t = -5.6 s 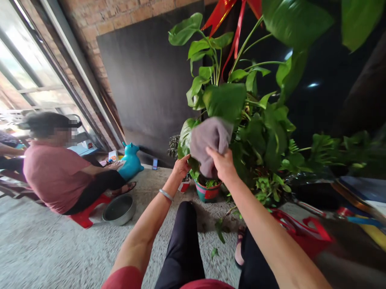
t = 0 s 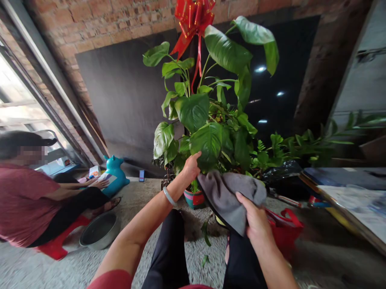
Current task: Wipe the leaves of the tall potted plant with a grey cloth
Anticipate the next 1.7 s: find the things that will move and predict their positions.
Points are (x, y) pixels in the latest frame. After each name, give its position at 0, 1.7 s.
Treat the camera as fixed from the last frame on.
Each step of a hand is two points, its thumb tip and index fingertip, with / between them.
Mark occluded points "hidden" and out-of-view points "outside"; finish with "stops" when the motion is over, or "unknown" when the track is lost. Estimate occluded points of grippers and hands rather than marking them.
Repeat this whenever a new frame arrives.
grey cloth: (232, 197) (282, 173)
left hand: (204, 150)/(202, 152) (228, 169)/(227, 162)
right hand: (236, 189)/(241, 185) (279, 168)/(284, 171)

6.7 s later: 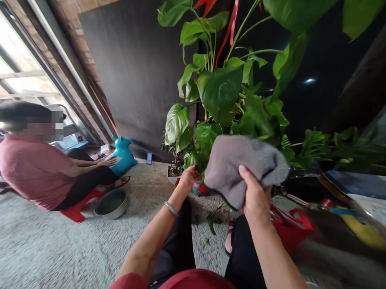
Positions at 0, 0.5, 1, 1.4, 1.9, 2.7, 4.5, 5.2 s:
grey cloth: (242, 167) (227, 190) (213, 179) (208, 170) (219, 205) (216, 187) (197, 174) (209, 211)
left hand: (196, 164)/(193, 167) (174, 153)/(175, 156) (193, 161)/(190, 162) (192, 162)/(189, 163) (179, 154)/(177, 157) (201, 167)/(197, 171) unknown
right hand: (237, 166)/(252, 160) (225, 187)/(233, 181) (217, 168)/(224, 164) (212, 167)/(221, 164) (221, 199)/(232, 194) (219, 178)/(231, 176) (199, 175)/(203, 175) (212, 206)/(218, 203)

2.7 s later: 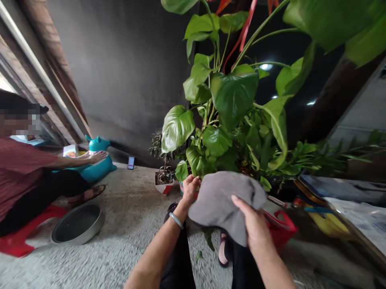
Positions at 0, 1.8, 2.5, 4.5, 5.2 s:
grey cloth: (227, 202) (198, 185) (214, 228) (263, 223) (326, 221)
right hand: (232, 193)/(240, 188) (202, 186)/(205, 186) (218, 222)/(222, 217) (269, 220)/(272, 216) (325, 222)/(323, 222)

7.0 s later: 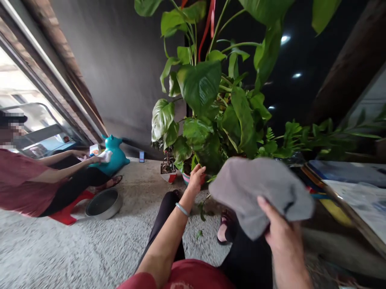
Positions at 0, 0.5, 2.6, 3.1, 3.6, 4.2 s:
grey cloth: (259, 191) (260, 189) (235, 134) (224, 118) (211, 100) (179, 139)
right hand: (254, 194)/(265, 188) (256, 182)/(262, 178) (230, 148)/(237, 144) unknown

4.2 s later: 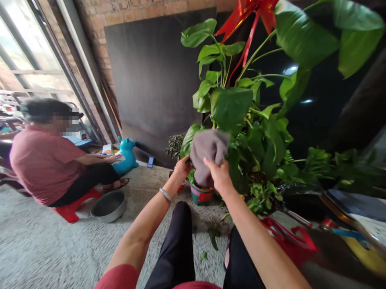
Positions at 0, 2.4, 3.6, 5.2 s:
grey cloth: (209, 153) (294, 213) (326, 192) (243, 203)
left hand: (190, 156)/(189, 155) (235, 161)/(234, 160) (240, 164)/(237, 164) (209, 155)/(204, 158)
right hand: (206, 157)/(211, 153) (305, 205)/(305, 202) (328, 184)/(339, 185) (244, 194)/(250, 192)

